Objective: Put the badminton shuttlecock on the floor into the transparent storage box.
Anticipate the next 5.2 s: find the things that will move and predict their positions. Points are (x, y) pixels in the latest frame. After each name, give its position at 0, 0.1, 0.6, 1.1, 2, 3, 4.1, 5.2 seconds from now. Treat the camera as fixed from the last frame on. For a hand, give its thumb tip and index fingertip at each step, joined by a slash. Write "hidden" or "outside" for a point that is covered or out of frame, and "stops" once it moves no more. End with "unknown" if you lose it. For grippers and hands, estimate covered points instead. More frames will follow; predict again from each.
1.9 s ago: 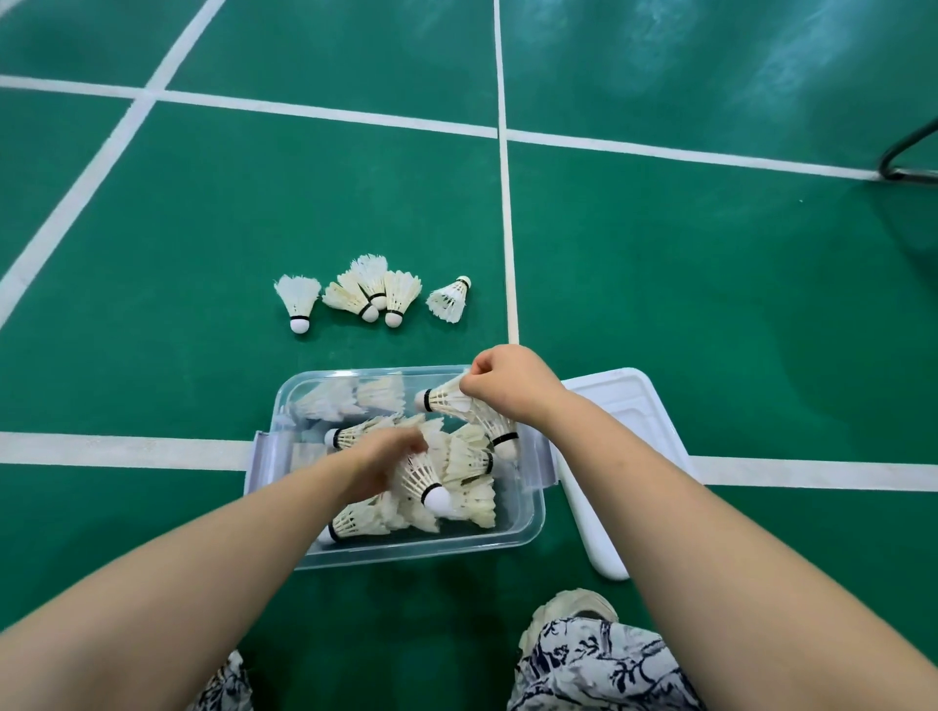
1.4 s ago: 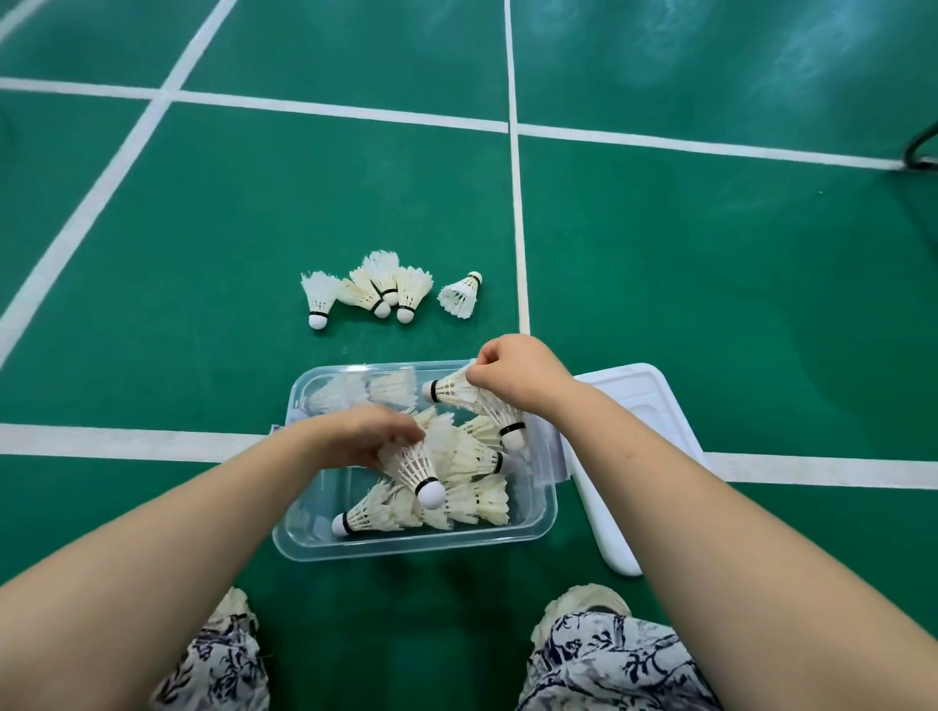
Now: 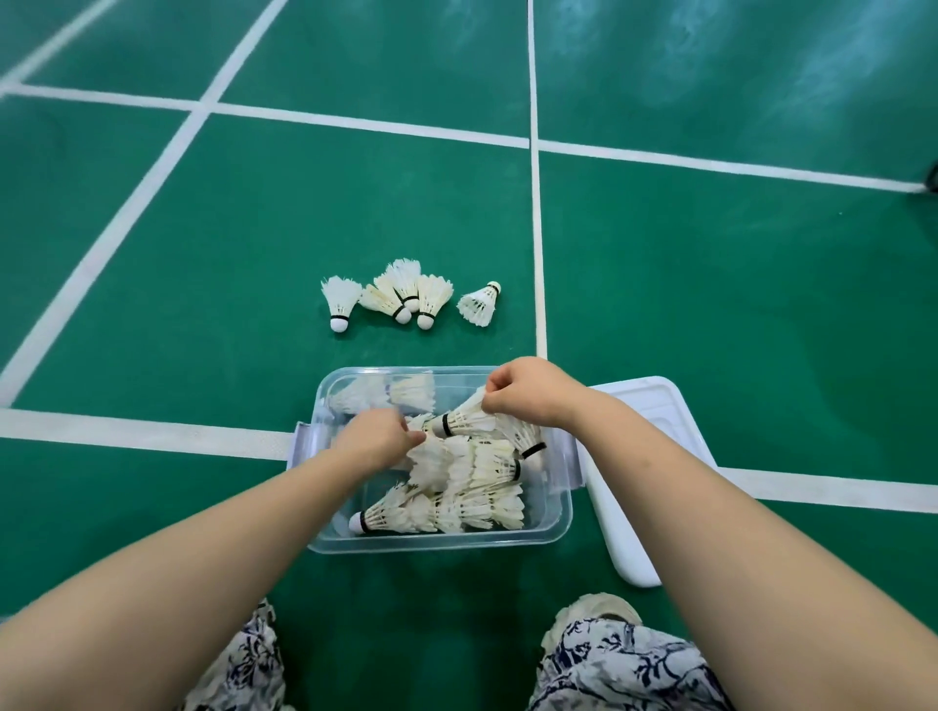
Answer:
feather shuttlecock: (466, 419) (465, 420) (432, 435) (394, 446) (414, 474) hidden hidden hidden
feather shuttlecock: (525, 437) (526, 436) (522, 444) (526, 435) (492, 421) (381, 442) hidden hidden
white feather shuttlecock: (340, 302) (340, 302) (340, 302) (340, 302) (340, 302) (340, 302) (340, 302) (348, 328)
left hand: (426, 427)/(407, 445) (430, 413)/(425, 396) (446, 428)/(440, 413) (399, 416)/(383, 419) (426, 452)/(402, 470) (366, 411)/(365, 415) (390, 444)/(365, 415) (390, 291)/(375, 283)
right hand: (488, 406)/(496, 412) (485, 409)/(494, 414) (470, 422)/(464, 420) (483, 402)/(473, 393) (470, 435)/(475, 402) (455, 394)/(451, 360) (471, 401)/(463, 390) (432, 291)/(443, 271)

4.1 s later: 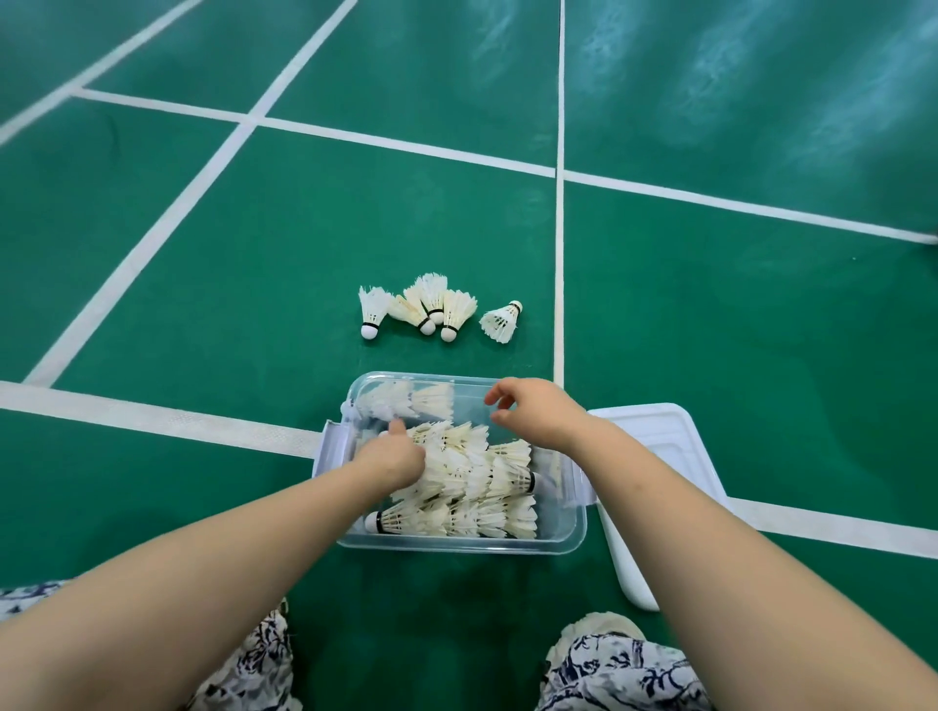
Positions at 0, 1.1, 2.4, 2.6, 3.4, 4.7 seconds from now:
white feather shuttlecock: (374, 311) (375, 326) (410, 310) (417, 313) (426, 325) (487, 407)
cream feather shuttlecock: (410, 311) (419, 322) (433, 335) (441, 337) (451, 347) (451, 344)
cream feather shuttlecock: (456, 312) (453, 309) (425, 416) (412, 423) stops
left hand: (411, 447)/(387, 419) (416, 303)/(403, 294) (406, 326)/(387, 324) (413, 327)/(395, 329) (426, 337)/(406, 337) (422, 339)/(416, 354)
right hand: (494, 411)/(485, 401) (457, 306)/(468, 287) (448, 408)/(443, 423) (433, 423)/(431, 435) (415, 401)/(433, 390) (461, 435)/(475, 420)

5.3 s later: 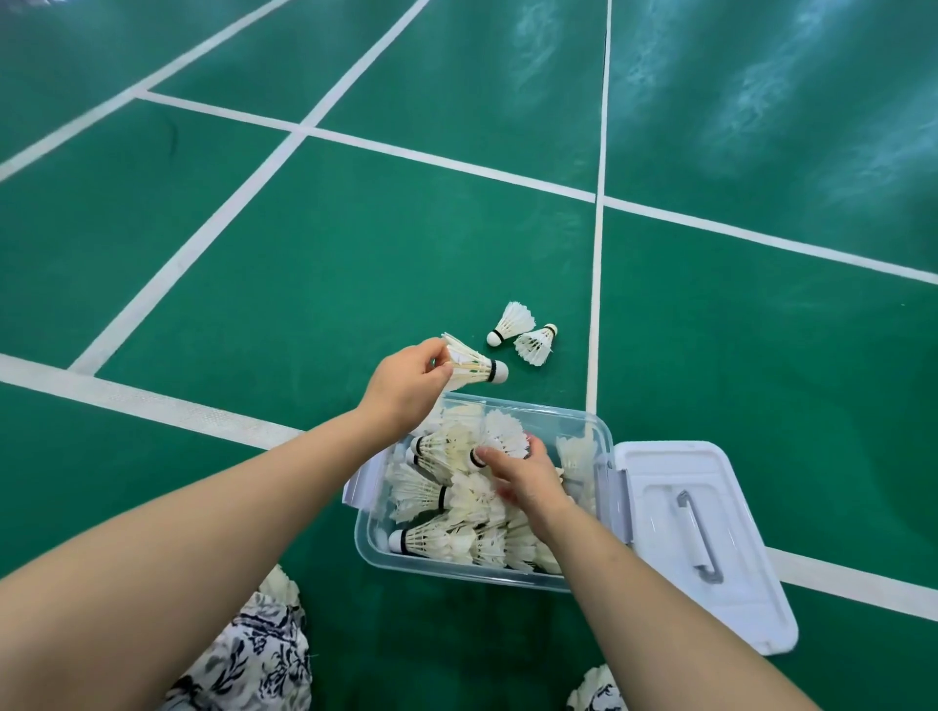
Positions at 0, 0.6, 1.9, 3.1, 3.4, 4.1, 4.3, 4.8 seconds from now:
cream feather shuttlecock: (472, 367) (461, 371) (528, 433) (491, 449) hidden hidden hidden hidden
left hand: (447, 360)/(441, 375) (439, 365)/(437, 379) (523, 432)/(514, 429) (462, 451)/(485, 430) (503, 398)/(510, 391) (496, 347)/(500, 308) (511, 334)/(513, 292) (520, 318)/(512, 320)
right hand: (472, 451)/(506, 436) (498, 445)/(501, 449) (513, 448)/(519, 450) (493, 461)/(501, 452) (532, 412)/(528, 414) (535, 347)/(526, 363) (538, 339)/(526, 348) (539, 342)/(539, 342)

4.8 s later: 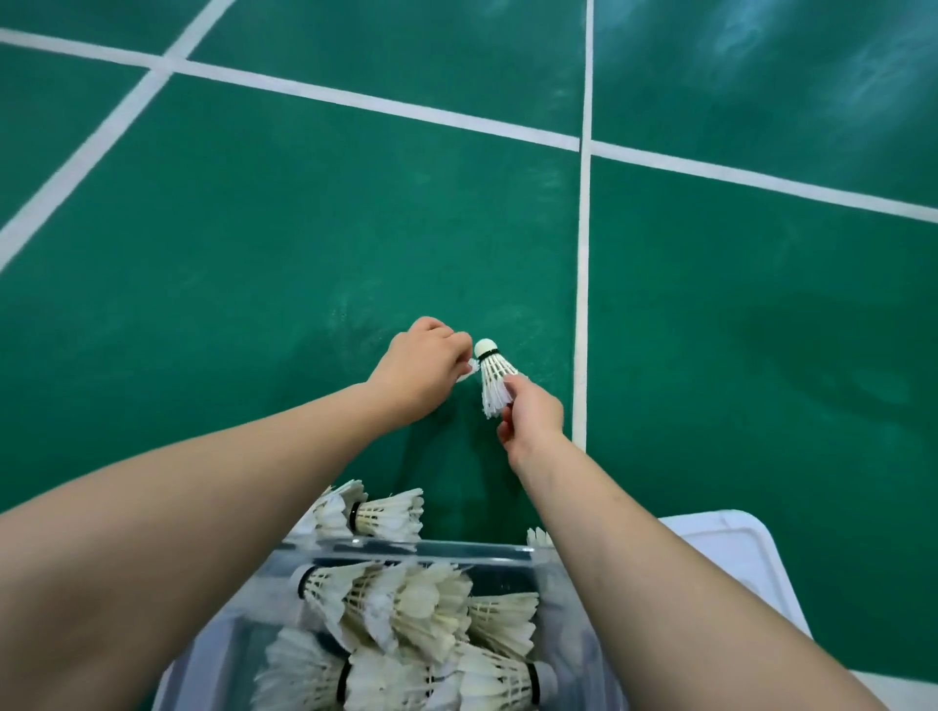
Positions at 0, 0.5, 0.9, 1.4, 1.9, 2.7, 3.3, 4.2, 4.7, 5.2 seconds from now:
white feather shuttlecock: (465, 367) (454, 489) (385, 614) (407, 588) (469, 606) (526, 584) (497, 609) (510, 622) (510, 622) hidden
white feather shuttlecock: (495, 377) (527, 497) (507, 679) (461, 609) (462, 612) (465, 616) (465, 616) (465, 616) (465, 616) hidden
nested white shuttlecocks: (325, 516) (325, 516) (325, 516) (325, 516) (325, 516) (325, 516) (334, 512) (347, 507) (300, 433) (303, 556)
cream feather shuttlecock: (388, 516) (388, 516) (388, 516) (388, 516) (388, 516) (388, 516) (388, 516) (388, 509) (362, 474) outside
left hand: (469, 357)/(459, 355) (461, 476)/(443, 462) (377, 611)/(365, 605) (406, 606)/(398, 587) (467, 676)/(493, 612) (335, 647)/(423, 606) (327, 565)/(373, 539) (340, 518)/(360, 477) (288, 477)/(313, 387) (290, 628)/(309, 494)
right hand: (502, 386)/(499, 391) (549, 505)/(549, 535) (518, 680)/outside (455, 635)/(469, 602) (445, 672)/(465, 616) (504, 621)/(499, 612) (483, 614)/(538, 563) (376, 492)/(387, 494) (393, 440)/(356, 436) outside

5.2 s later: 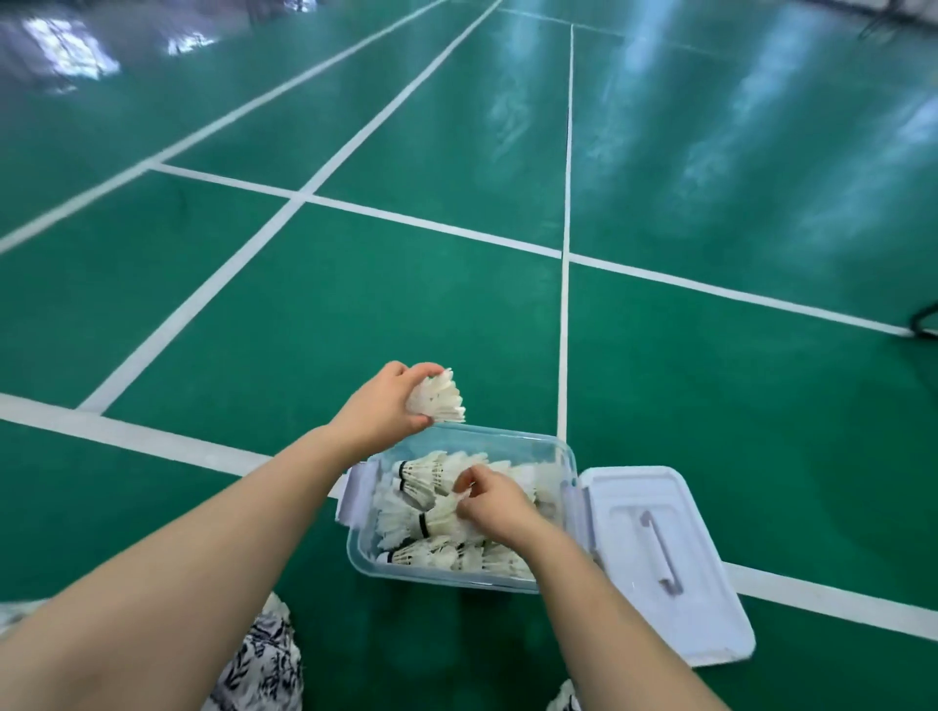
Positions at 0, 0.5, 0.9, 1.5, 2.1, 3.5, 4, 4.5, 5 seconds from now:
nested white shuttlecocks: (435, 396) (430, 420) (445, 426) (429, 446) (431, 454) (444, 496) (441, 540) (462, 545) (462, 545)
cream feather shuttlecock: (447, 517) (410, 552) (418, 549) (418, 549) hidden hidden hidden hidden hidden
left hand: (434, 415)/(443, 364) (429, 435)/(436, 388) (445, 441)/(454, 393) (435, 461)/(450, 418) (437, 466)/(453, 422) (449, 505)/(456, 481) (438, 533)/(442, 528) (525, 452)/(525, 456) (606, 446)/(594, 443)
right hand: (464, 507)/(453, 490) (432, 559)/(412, 547) (470, 483)/(473, 470) (494, 487)/(498, 500) (451, 537)/(460, 549) (502, 498)/(513, 513) (477, 553)/(474, 554) (522, 469)/(517, 488) (623, 463)/(611, 481)

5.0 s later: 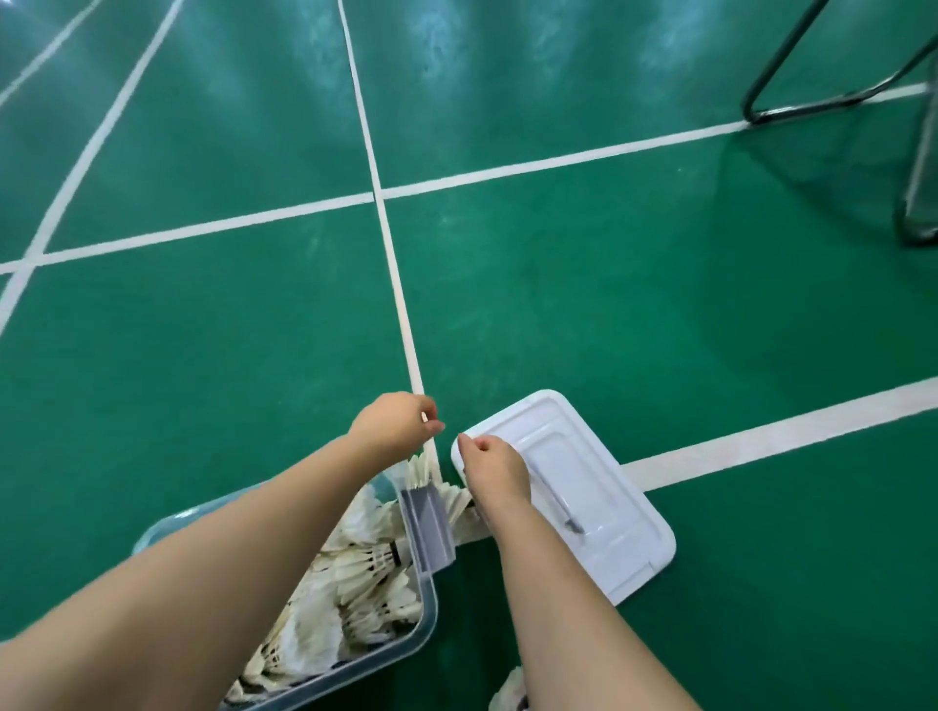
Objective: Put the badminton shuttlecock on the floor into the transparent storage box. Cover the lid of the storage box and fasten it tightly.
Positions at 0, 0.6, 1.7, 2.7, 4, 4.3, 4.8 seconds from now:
white storage box lid: (566, 495) (566, 495) (566, 495) (566, 495) (562, 502) (563, 502) (534, 429)
feather shuttlecock: (416, 474) (422, 473) (245, 606) (254, 591) hidden hidden hidden
feather shuttlecock: (459, 507) (443, 485) (309, 628) (311, 618) hidden hidden hidden
left hand: (440, 420)/(431, 420) (420, 445)/(415, 448) (203, 567)/(211, 573) (239, 592)/(244, 558) (465, 475)/(470, 463) (487, 468)/(489, 453) (467, 457)/(460, 421)
right hand: (463, 432)/(462, 457) (434, 496)/(434, 509) (325, 595)/(328, 621) (329, 570)/(342, 574) (522, 476)/(542, 459) (556, 499)/(553, 480) (549, 405)/(531, 392)

